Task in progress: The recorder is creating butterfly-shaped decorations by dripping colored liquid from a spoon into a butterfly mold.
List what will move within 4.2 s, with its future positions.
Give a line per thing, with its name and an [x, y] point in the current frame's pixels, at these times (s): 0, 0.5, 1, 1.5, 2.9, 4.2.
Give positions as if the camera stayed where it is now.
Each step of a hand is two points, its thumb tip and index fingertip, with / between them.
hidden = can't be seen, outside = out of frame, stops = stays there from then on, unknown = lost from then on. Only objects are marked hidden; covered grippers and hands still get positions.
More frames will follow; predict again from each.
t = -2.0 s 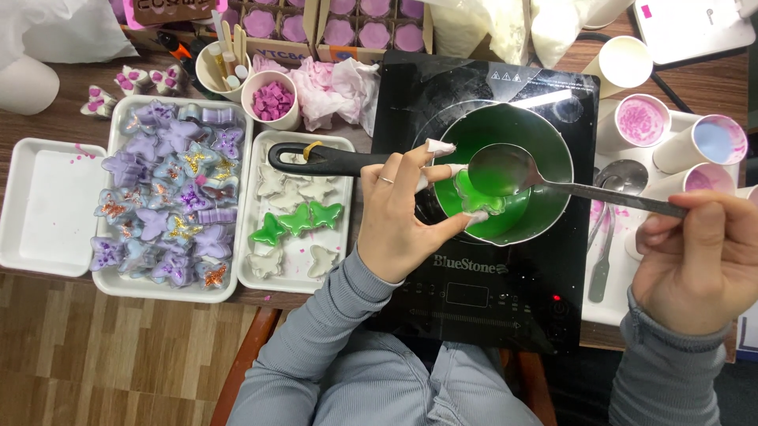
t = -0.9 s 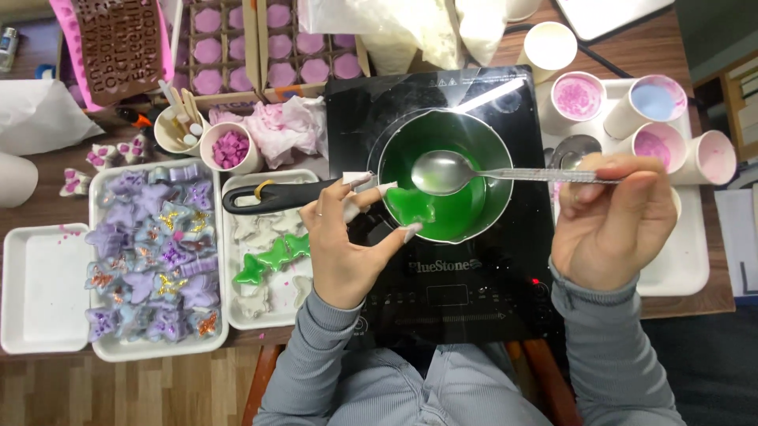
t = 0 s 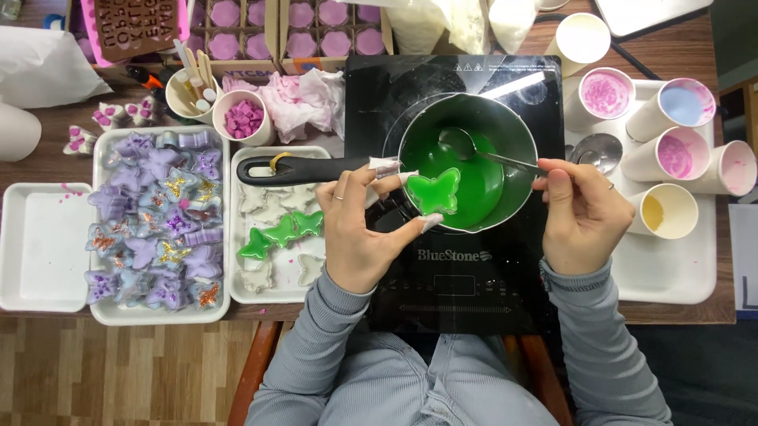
metal spoon with patterned handle: [503, 160] [489, 191] [515, 153] [532, 163] [513, 156] [564, 150]
right hand: [553, 166]/[544, 162] [555, 177]/[540, 178] [619, 148]/[598, 158] [650, 152]/[620, 166] [598, 149]/[580, 157] [690, 166]/[662, 172]

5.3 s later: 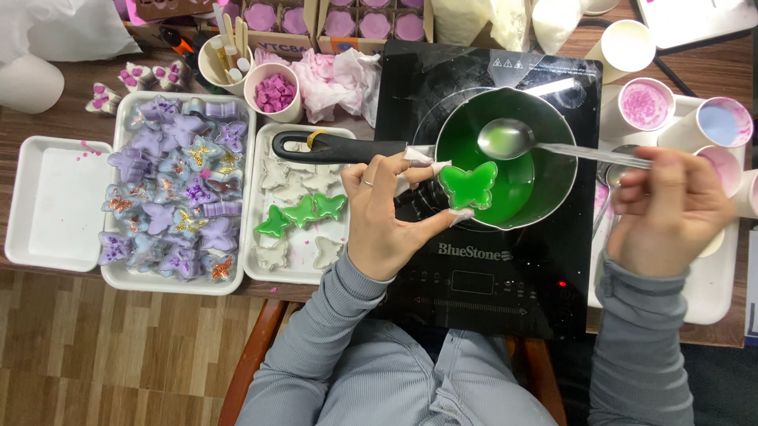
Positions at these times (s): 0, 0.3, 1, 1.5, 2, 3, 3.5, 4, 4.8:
metal spoon with patterned handle: [563, 149] [535, 161] stops
butterfly-shaped mold: [469, 186] [464, 188] [449, 200] [410, 213] [351, 235] [280, 259] [273, 261] [270, 255] [274, 252]
left hand: [461, 217]/[425, 159] [457, 220]/[418, 162] [444, 230]/[403, 178] [406, 244]/[358, 194] [352, 259]/[303, 226] [285, 278]/[237, 250] [276, 282]/[238, 255] [271, 280]/[229, 247] [263, 277]/[225, 241]
right hand: [662, 159]/[642, 168] [610, 155]/[596, 160] [533, 206]/[542, 196] [436, 244]/[451, 203] [373, 259]/[367, 206] [295, 282]/[285, 240] [284, 282]/[276, 243] [283, 273]/[280, 241] [287, 269]/[285, 239]

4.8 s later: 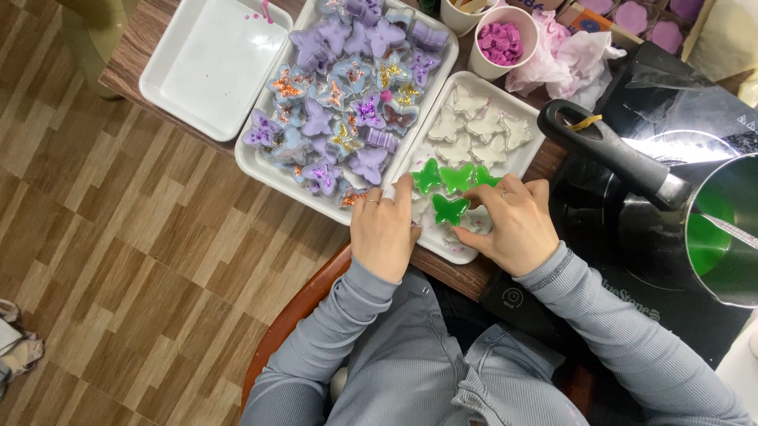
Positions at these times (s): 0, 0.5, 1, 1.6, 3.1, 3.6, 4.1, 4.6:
butterfly-shaped mold: [449, 209] [451, 208] [450, 208] [451, 206] [434, 219] [427, 218] [410, 216] [423, 213]
butterfly-shaped mold: [418, 209] [418, 209] [418, 209] [402, 205] [403, 197] [404, 195] [407, 197] [426, 203]
left hand: [415, 227]/[407, 175] [417, 227]/[404, 170] [420, 230]/[398, 171] [409, 224]/[372, 166] [415, 216]/[372, 155] [414, 215]/[374, 156] [417, 217]/[376, 157] [434, 228]/[400, 165]
right hand: [455, 232]/[469, 202] [456, 232]/[472, 200] [457, 233]/[469, 198] [459, 228]/[472, 197] [438, 238]/[454, 209] [426, 235]/[446, 207] [422, 231]/[439, 205] [439, 228]/[441, 177]

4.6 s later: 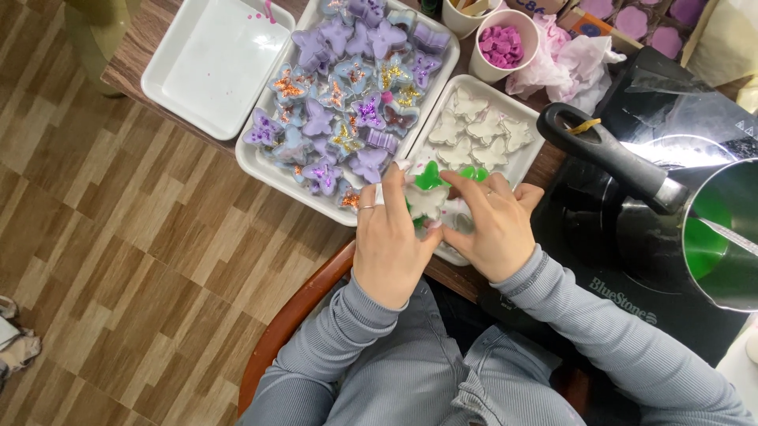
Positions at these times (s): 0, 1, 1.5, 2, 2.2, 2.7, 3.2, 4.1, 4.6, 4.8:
metal spoon with patterned handle: [727, 233] [727, 233] [727, 233] [727, 233] [727, 233] [723, 241] outside [737, 284] [747, 264] [740, 291]
butterfly-shaped mold: [428, 201] [621, 272] [643, 295] [656, 280] stops
steel saucepan with black handle: [732, 235] [732, 235] [732, 235] [732, 235] [732, 235] [727, 233] [749, 234] outside outside outside
left hand: [436, 225]/[402, 162] [606, 293]/[634, 225] [627, 311]/[655, 249] [618, 299]/[651, 258] [635, 305]/[670, 256] [668, 172]/[662, 166] [688, 167]/[688, 161] [692, 175]/[694, 164] stops
right hand: [440, 226]/[443, 175] [604, 291]/[650, 252] [636, 318]/[690, 273] outside outside outside outside outside outside outside

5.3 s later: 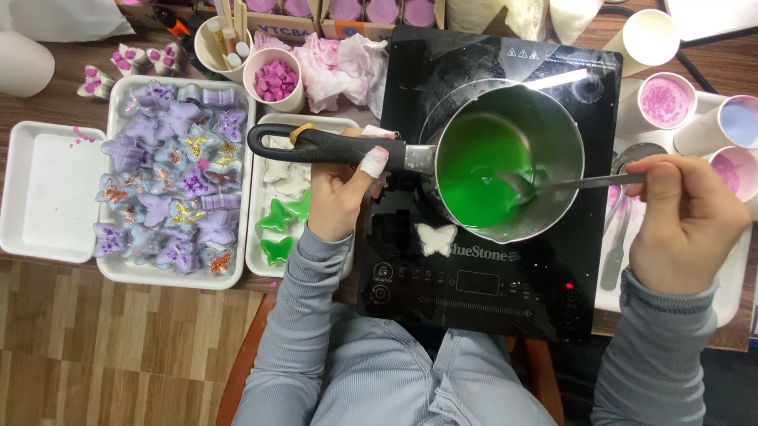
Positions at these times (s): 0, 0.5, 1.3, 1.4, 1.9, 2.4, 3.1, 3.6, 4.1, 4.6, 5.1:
metal spoon with patterned handle: [572, 185] [537, 201] [552, 179] [554, 179] [557, 178] [561, 175] [563, 170] [580, 165] [578, 167] [579, 167] [585, 173]
butterfly-shaped mold: [436, 239] [436, 239] [436, 239] [436, 239] [436, 239] [448, 256] [464, 229] [475, 209] [482, 187] stops
left hand: [382, 155]/[389, 142] [398, 157]/[399, 139] [391, 159]/[390, 155] [413, 187]/[387, 165] [431, 274]/[430, 224] [437, 280]/[433, 232] [457, 253]/[445, 203] [467, 235]/[443, 169] [476, 210]/[433, 115] [477, 206]/[436, 103] [477, 205]/[428, 103]
right hand: [660, 158]/[636, 171] [619, 187]/[597, 193] [657, 184]/[632, 191] [661, 185]/[634, 189] [664, 186]/[637, 194] [673, 184]/[645, 192] [691, 178]/[662, 176] [730, 174]/[684, 181] [727, 173]/[682, 182] [726, 174]/[678, 184] [739, 189]/[689, 193]

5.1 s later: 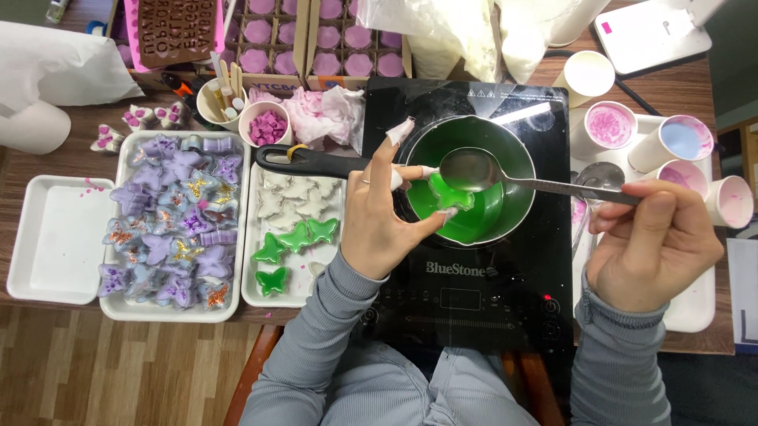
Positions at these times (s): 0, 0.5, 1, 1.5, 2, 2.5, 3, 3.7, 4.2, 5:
metal spoon with patterned handle: [540, 185] [550, 169] [503, 163] [491, 208] [515, 175] [542, 156] [533, 176] [541, 187] [531, 165] [499, 199]
butterfly-shaped mold: [451, 194] [448, 193] [426, 181] [425, 179] [430, 183] [440, 186] [440, 188] [439, 185] [432, 179] [430, 178]
left hand: [449, 215]/[398, 127] [445, 218]/[393, 130] [426, 207]/[365, 124] [426, 205]/[360, 122] [428, 209]/[366, 125] [441, 212]/[388, 126] [442, 209]/[391, 121] [439, 209]/[387, 126] [434, 207]/[380, 120] [430, 206]/[369, 123]
right hand: [660, 189]/[626, 197] [676, 182]/[637, 197] [565, 167]/[551, 163] [553, 190]/[538, 193] [605, 172]/[584, 180] [653, 153]/[624, 168] [640, 172]/[612, 186] [670, 220]/[645, 221] [612, 171]/[593, 176] [571, 187]/[556, 190]

